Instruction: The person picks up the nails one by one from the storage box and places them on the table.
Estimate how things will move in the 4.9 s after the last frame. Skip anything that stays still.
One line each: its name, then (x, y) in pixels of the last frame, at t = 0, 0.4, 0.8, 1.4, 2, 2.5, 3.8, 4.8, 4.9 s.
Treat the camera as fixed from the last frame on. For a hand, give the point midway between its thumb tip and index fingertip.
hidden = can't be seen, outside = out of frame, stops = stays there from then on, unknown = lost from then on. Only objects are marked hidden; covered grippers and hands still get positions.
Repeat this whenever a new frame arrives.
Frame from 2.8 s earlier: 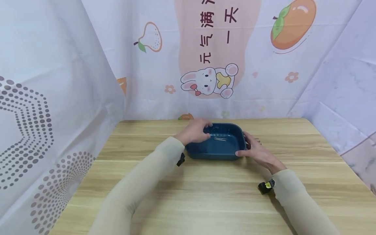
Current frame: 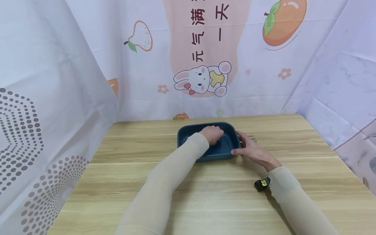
left hand: (218, 140) (218, 139) (217, 137) (211, 134) (197, 140) (178, 144) (163, 143) stops

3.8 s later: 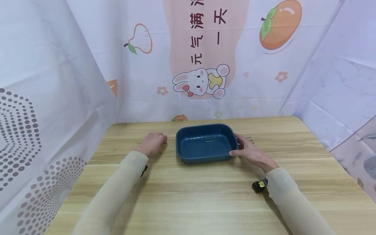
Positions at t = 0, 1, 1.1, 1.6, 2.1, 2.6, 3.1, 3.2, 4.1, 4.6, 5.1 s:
left hand: (162, 144) (162, 145) (162, 146) (162, 141) (169, 132) (184, 131) (198, 128) (200, 128) (212, 136) (211, 142) (213, 142)

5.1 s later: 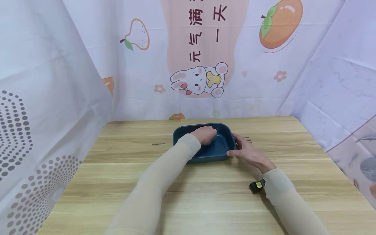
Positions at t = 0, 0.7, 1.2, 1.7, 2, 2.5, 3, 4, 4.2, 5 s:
left hand: (211, 141) (211, 141) (210, 141) (210, 137) (206, 134) (197, 135) (184, 138) (158, 146) (157, 148) (158, 149)

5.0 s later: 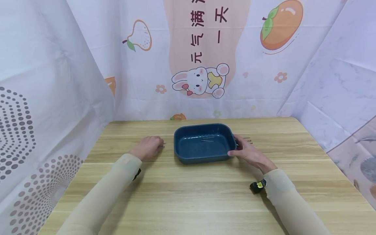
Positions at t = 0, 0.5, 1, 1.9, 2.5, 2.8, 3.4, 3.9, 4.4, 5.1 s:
left hand: (159, 149) (160, 148) (160, 148) (161, 143) (177, 136) (185, 134) (198, 131) (206, 134) (209, 136) (212, 141)

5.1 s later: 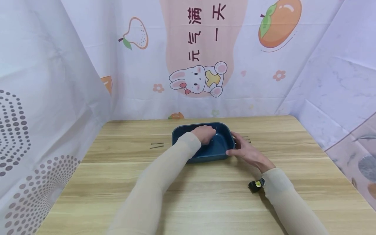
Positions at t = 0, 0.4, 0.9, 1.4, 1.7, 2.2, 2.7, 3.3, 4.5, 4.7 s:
left hand: (210, 140) (212, 141) (213, 141) (212, 137) (205, 136) (194, 138) (184, 142) (168, 145) (154, 151) (154, 151)

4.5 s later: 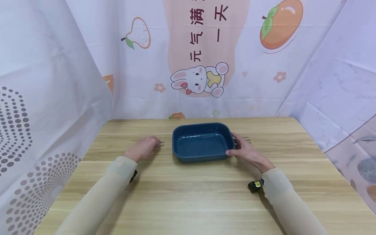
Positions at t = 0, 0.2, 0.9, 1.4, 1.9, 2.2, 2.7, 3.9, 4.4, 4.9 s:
left hand: (155, 150) (154, 150) (156, 150) (157, 148) (162, 139) (171, 134) (189, 129) (209, 134) (208, 138) (210, 139)

